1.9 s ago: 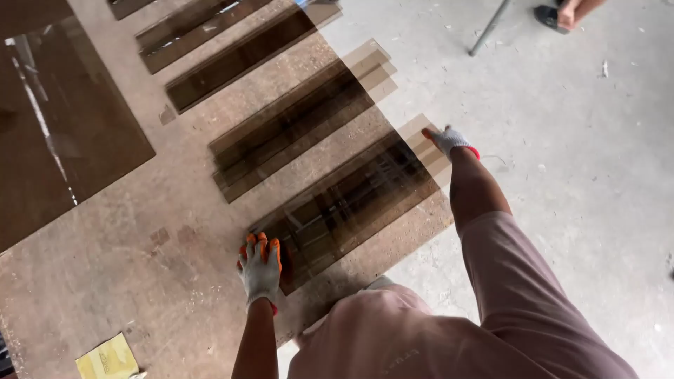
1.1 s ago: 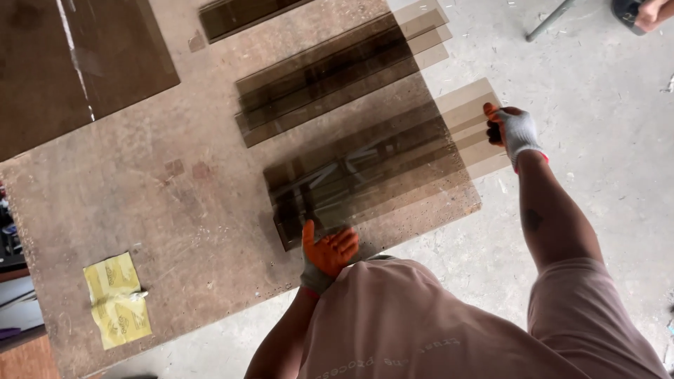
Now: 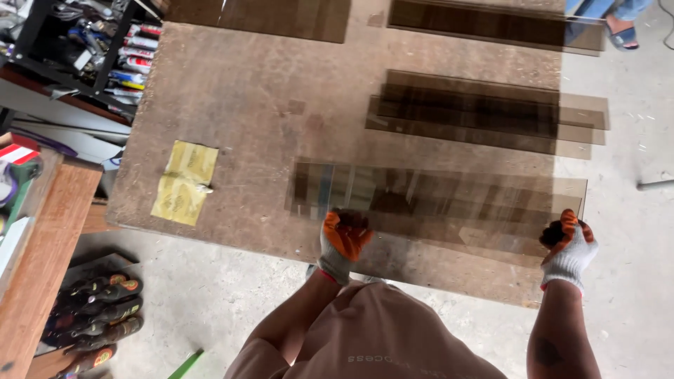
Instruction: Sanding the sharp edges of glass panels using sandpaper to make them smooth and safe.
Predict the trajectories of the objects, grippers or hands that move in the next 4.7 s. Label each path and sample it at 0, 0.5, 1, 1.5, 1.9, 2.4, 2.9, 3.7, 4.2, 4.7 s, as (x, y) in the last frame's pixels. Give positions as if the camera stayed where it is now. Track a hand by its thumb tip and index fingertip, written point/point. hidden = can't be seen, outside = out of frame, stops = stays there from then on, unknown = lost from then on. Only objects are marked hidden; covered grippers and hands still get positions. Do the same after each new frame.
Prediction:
stack of tinted glass strips: (437, 211) (300, 153) (247, 101) (249, 95) (239, 92) (224, 87) (218, 80) (224, 91) (232, 108) (232, 108)
single tinted glass strip: hidden hidden hidden hidden hidden hidden hidden (219, 74) (233, 79) (229, 75)
left hand: (338, 213)/(349, 215) (211, 148)/(213, 159) (154, 104)/(175, 86) (174, 101)/(178, 111) (172, 105)/(191, 131) (158, 103)/(180, 134) (190, 101)/(184, 112) (196, 85)/(189, 84) (141, 46)/(147, 59) (125, 38)/(127, 45)
right hand: (565, 232)/(580, 234) (401, 156)/(399, 166) (341, 102)/(342, 107) (332, 91)/(335, 99) (313, 90)/(324, 105) (283, 98)/(309, 103) (255, 71)/(274, 31) (247, 104)/(266, 67) (297, 97)/(331, 81) (302, 91)/(337, 82)

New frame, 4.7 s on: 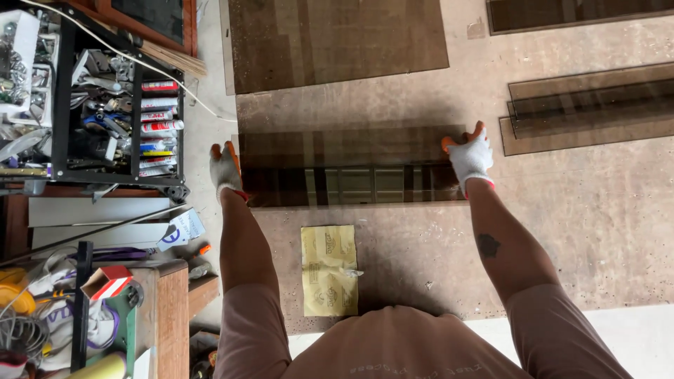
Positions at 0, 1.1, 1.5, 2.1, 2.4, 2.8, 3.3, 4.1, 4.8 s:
single tinted glass strip: (353, 149) (417, 217) (455, 257) (460, 257) (459, 249) (446, 245) (428, 251) (447, 254) (447, 254)
yellow-backed sandpaper sheet: (330, 271) (330, 271) (330, 271) (324, 275) (318, 261) (408, 232) (477, 267) (423, 258) (482, 312)
left hand: (225, 144)/(219, 147) (314, 237)/(325, 237) (354, 296)/(368, 290) (348, 309)/(353, 302) (343, 300)/(349, 296) (336, 285)/(333, 285) (340, 287)/(339, 303) (412, 279)/(407, 262) (482, 324)/(478, 270)
right hand: (442, 145)/(479, 124) (547, 201)/(562, 176) (564, 233)/(602, 213) (328, 281)/(311, 229) (331, 246)/(344, 231) (418, 259)/(432, 238) (487, 287)/(499, 267) (469, 264)/(466, 236) (490, 316)/(494, 314)

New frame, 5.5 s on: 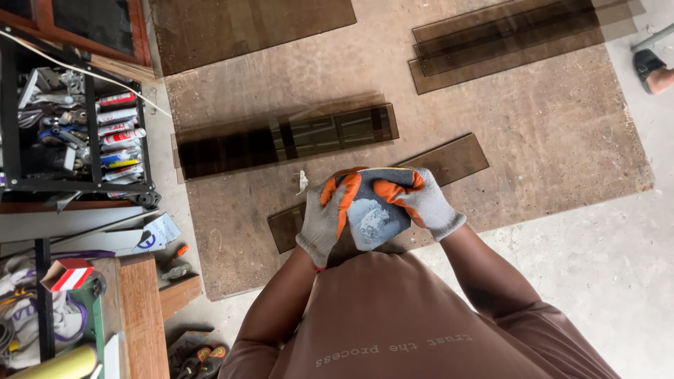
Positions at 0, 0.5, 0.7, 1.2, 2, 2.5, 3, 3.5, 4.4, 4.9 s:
single tinted glass strip: (379, 193) (379, 193) (379, 193) (379, 193) (374, 192) (368, 191) (372, 186) (365, 195) (367, 194) (371, 205)
yellow-backed sandpaper sheet: (377, 205) (386, 188) (392, 176) (376, 182) (449, 158) (447, 152) (451, 148) (461, 145) (456, 142) (516, 139)
left hand: (354, 175)/(365, 174) (364, 201)/(360, 218) (382, 189)/(384, 208) (368, 201)/(366, 217) (275, 210)/(257, 208) (270, 191)/(251, 207) (266, 191)/(249, 211) (241, 214)/(255, 218) (232, 214)/(278, 205) (290, 244)/(294, 215)
right hand: (371, 187)/(373, 185) (387, 172)/(390, 178) (397, 165)/(396, 166) (380, 171)/(382, 172) (460, 151)/(457, 148) (455, 140)/(453, 138) (458, 143)/(457, 137) (466, 137)/(468, 134) (465, 140)/(467, 135) (523, 142)/(539, 140)

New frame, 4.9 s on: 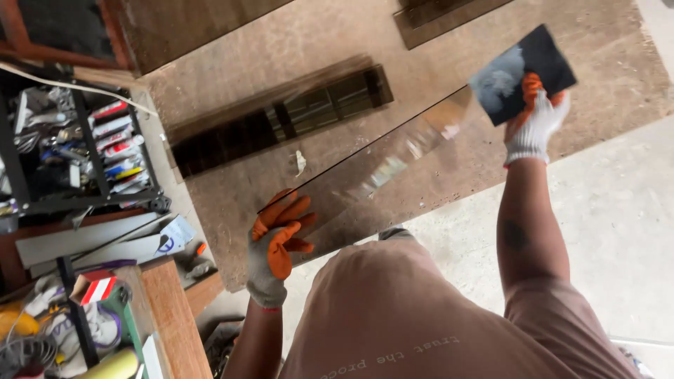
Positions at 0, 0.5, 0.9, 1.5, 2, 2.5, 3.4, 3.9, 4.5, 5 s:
single tinted glass strip: (374, 174) (383, 174) (381, 171) (379, 173) (383, 167) (372, 175) (376, 162) (381, 164) (393, 170) (404, 168)
yellow-backed sandpaper sheet: (521, 76) (362, 180) (372, 168) (426, 135) (286, 215) (393, 155) (449, 112) (505, 85) (465, 133) (367, 199)
left hand: (293, 224)/(293, 194) (298, 236)/(298, 213) (299, 234)/(297, 220) (304, 233)/(311, 231) (299, 245)/(298, 233) (301, 239)/(302, 224) (286, 218)/(294, 222) (280, 221)/(284, 210) (295, 214)/(296, 210) (289, 224)/(307, 208)
right hand: (530, 79)/(548, 73) (370, 189)/(344, 158) (375, 175)/(359, 162) (414, 151)/(407, 124) (248, 222)/(248, 211) (368, 151)/(370, 133) (464, 120)/(461, 83) (488, 94)/(485, 64) (455, 114)/(463, 128) (376, 196)/(374, 199)

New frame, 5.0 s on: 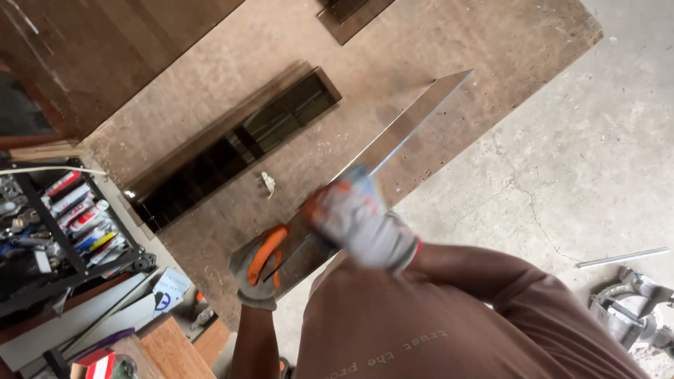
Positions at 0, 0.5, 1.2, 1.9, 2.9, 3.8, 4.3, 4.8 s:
single tinted glass strip: (369, 163) (359, 179) (353, 189) (365, 167) (352, 156) (339, 180) (331, 197) (346, 189)
yellow-backed sandpaper sheet: (343, 203) (328, 229) (311, 250) (308, 248) (456, 53) (294, 207) (272, 198) (281, 208)
left hand: (269, 253)/(284, 231) (265, 261)/(265, 234) (268, 258)/(264, 225) (284, 251)/(274, 224) (267, 244)/(274, 230) (283, 251)/(278, 242) (266, 254)/(272, 220) (274, 256)/(275, 242)
right hand: (350, 197)/(350, 201) (305, 247)/(290, 237) (291, 274)/(270, 261) (294, 272)/(275, 253) (452, 57)/(463, 34) (311, 230)/(252, 209) (277, 221)/(209, 216) (320, 207)/(260, 206)

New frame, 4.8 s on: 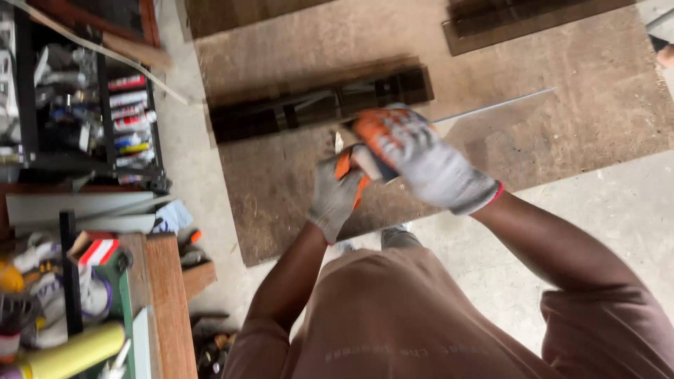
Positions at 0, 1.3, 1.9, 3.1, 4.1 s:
single tinted glass strip: (458, 142) (444, 133) (431, 144) (463, 119) (435, 139)
yellow-backed sandpaper sheet: (381, 142) (481, 174) (420, 193) (497, 160) (345, 193)
left hand: (358, 180)/(367, 167) (344, 185)/(348, 165) (351, 205)/(329, 171) (381, 177)/(387, 162) (366, 211)/(371, 207)
right hand: (411, 159)/(371, 128) (501, 180)/(464, 154) (433, 184)/(419, 191) (501, 172)/(495, 151) (341, 197)/(324, 188)

